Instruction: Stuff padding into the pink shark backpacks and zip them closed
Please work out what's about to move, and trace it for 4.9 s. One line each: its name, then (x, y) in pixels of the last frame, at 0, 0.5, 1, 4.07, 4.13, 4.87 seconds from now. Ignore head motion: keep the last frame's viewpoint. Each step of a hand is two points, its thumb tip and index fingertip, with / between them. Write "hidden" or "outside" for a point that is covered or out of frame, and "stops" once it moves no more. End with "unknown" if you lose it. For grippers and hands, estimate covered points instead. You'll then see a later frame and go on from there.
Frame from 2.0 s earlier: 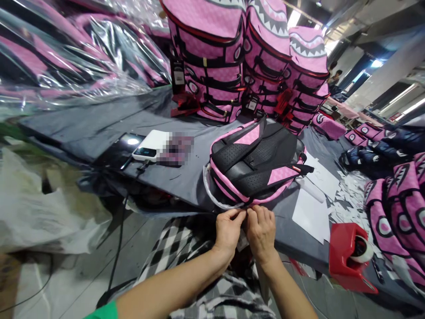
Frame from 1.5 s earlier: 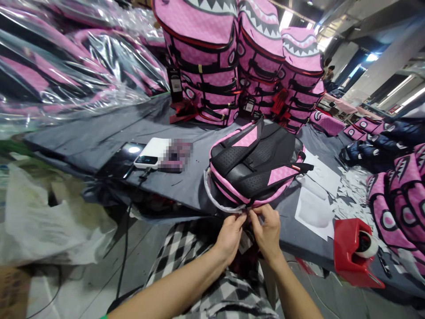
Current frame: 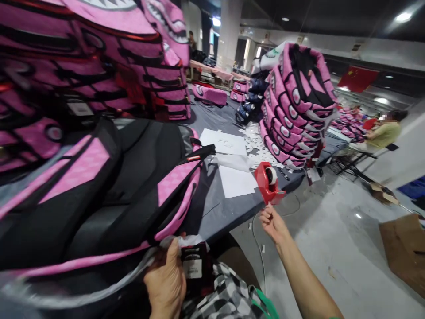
pink and black shark backpack: (106, 195) (115, 191) (117, 189) (121, 187) stops
left hand: (179, 236)/(177, 238) (180, 235)/(178, 237) (167, 240)/(175, 233) outside outside outside
right hand: (268, 201)/(270, 214) (172, 234)/(176, 239) (186, 226)/(183, 233) unknown

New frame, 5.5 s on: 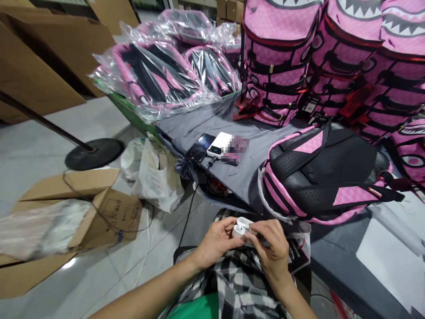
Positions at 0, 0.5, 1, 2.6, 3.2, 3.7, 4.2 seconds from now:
pink and black shark backpack: (327, 175) (327, 175) (327, 175) (327, 175) (321, 208) (298, 193) (305, 187)
white earbud case: (242, 229) (244, 234) (221, 204) hidden hidden hidden hidden
left hand: (247, 242)/(247, 225) (247, 241)/(247, 221) (224, 198)/(223, 201) (272, 199)/(275, 189) (280, 169)/(278, 170) (301, 113)/(295, 116) (278, 115)/(274, 122)
right hand: (249, 233)/(247, 230) (242, 245)/(246, 218) (246, 237)/(247, 219) (340, 286)/(340, 283) (322, 269)/(316, 252) (324, 188)/(317, 189) (276, 133)/(269, 127)

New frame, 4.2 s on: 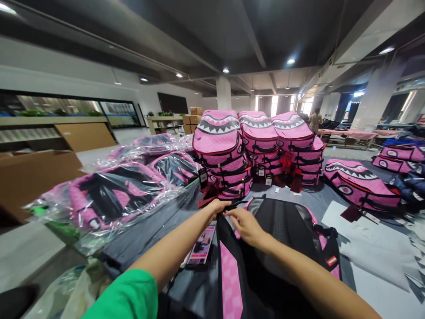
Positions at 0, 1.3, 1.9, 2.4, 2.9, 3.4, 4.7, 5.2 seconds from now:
pink and black shark backpack: (279, 261) (280, 271) (285, 268) (288, 261) (280, 260) (289, 267) (279, 267) (274, 232)
left hand: (232, 197)/(230, 203) (257, 183)/(253, 188) (291, 213)/(294, 208) (313, 214)/(319, 220) (315, 306)/(305, 289) (318, 218)/(319, 222) (282, 241)/(269, 247) (260, 190)/(258, 191)
right hand: (231, 220)/(224, 216) (253, 239)/(254, 238) (321, 215)/(325, 224) (331, 224)/(338, 223) (307, 199)/(308, 202) (330, 202)/(327, 204) (281, 205)/(283, 198) (284, 210)/(283, 202)

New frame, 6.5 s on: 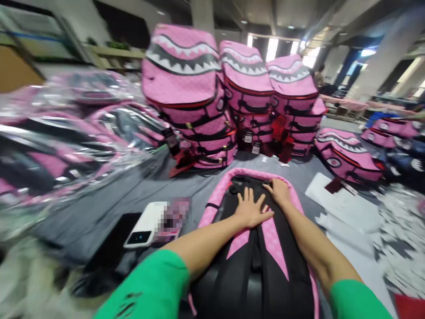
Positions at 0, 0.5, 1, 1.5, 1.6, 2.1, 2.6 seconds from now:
pink and black shark backpack: (256, 244) (260, 241) (265, 239) (257, 232) (262, 230) (256, 228) (261, 258)

